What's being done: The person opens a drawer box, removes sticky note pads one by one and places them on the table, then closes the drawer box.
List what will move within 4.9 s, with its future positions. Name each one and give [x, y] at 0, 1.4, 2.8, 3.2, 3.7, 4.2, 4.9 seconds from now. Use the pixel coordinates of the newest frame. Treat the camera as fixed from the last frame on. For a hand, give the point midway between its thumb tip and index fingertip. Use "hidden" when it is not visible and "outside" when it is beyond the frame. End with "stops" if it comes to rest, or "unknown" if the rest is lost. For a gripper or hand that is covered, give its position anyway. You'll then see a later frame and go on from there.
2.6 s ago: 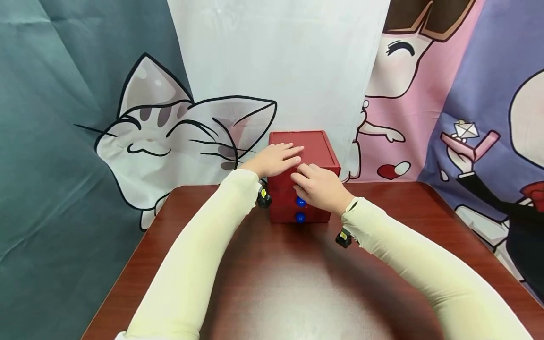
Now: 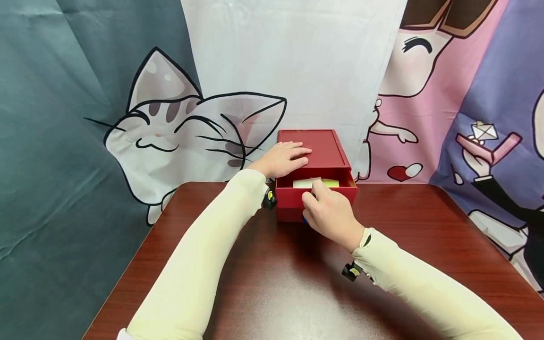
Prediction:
red drawer with blue knob: [300, 196] [301, 204] [317, 203] stops
right hand: [311, 205] [312, 216] [310, 197] [309, 199] [307, 194] [311, 190] [313, 186]

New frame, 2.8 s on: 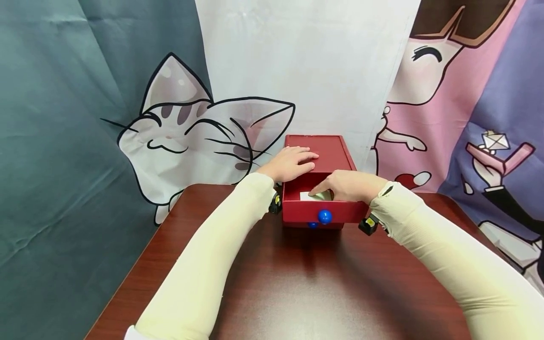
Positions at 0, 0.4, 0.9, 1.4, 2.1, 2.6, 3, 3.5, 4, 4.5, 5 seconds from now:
white sticky note pad: [314, 196] [315, 196] [314, 195] [319, 189] [322, 187] [339, 173] [358, 159] [369, 166] [367, 188] [359, 208] [351, 225]
right hand: [316, 201] [316, 203] [314, 198] [318, 194] [320, 190] [335, 177] [353, 162] [369, 167] [362, 186] [360, 210] [354, 221]

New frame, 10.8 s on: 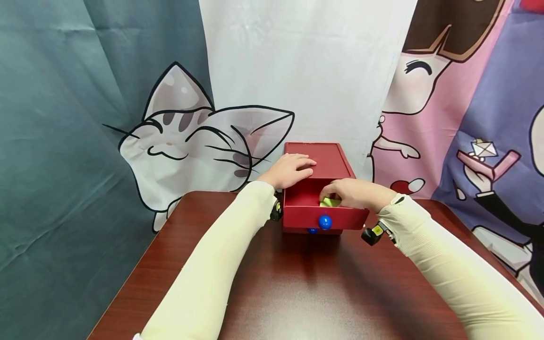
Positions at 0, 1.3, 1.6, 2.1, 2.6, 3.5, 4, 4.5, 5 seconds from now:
yellow sticky note pad: [332, 202] [330, 203] [330, 203] [330, 201] [330, 200] [333, 196] [331, 191] [338, 185] [358, 172]
right hand: [325, 207] [327, 208] [332, 207] [330, 207] [330, 205] [330, 195] [335, 187] [343, 179] [365, 166]

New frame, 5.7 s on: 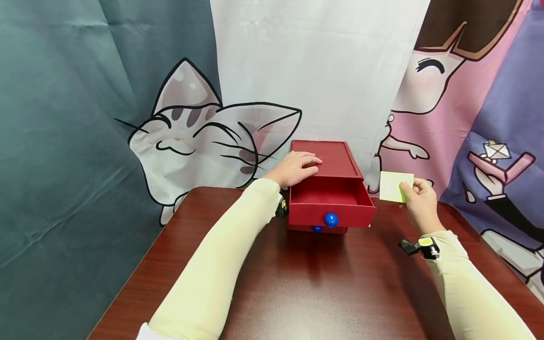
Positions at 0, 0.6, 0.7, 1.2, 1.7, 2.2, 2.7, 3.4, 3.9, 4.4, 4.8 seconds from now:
yellow sticky note pad: [395, 187] [389, 213] [390, 216] [387, 221] [381, 219] [380, 219] [391, 216] stops
right hand: [404, 183] [397, 209] [398, 211] [395, 217] [389, 219] [388, 216] [391, 205] [361, 190] [358, 192] [359, 190] [359, 187]

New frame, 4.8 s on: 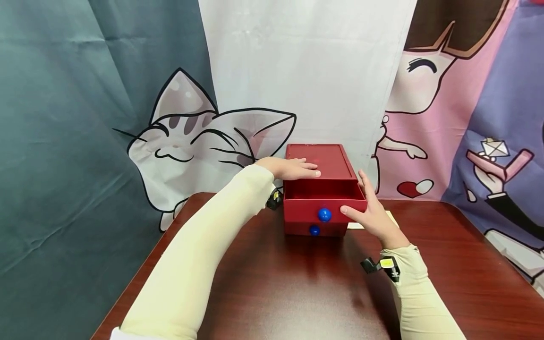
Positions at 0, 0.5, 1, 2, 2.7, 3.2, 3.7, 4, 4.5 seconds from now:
red drawer with blue knob: [324, 205] [322, 200] [321, 195] [320, 191] stops
right hand: [352, 188] [350, 184] [346, 184] [351, 187] [307, 217] [312, 212] [316, 210] [317, 214] [318, 220]

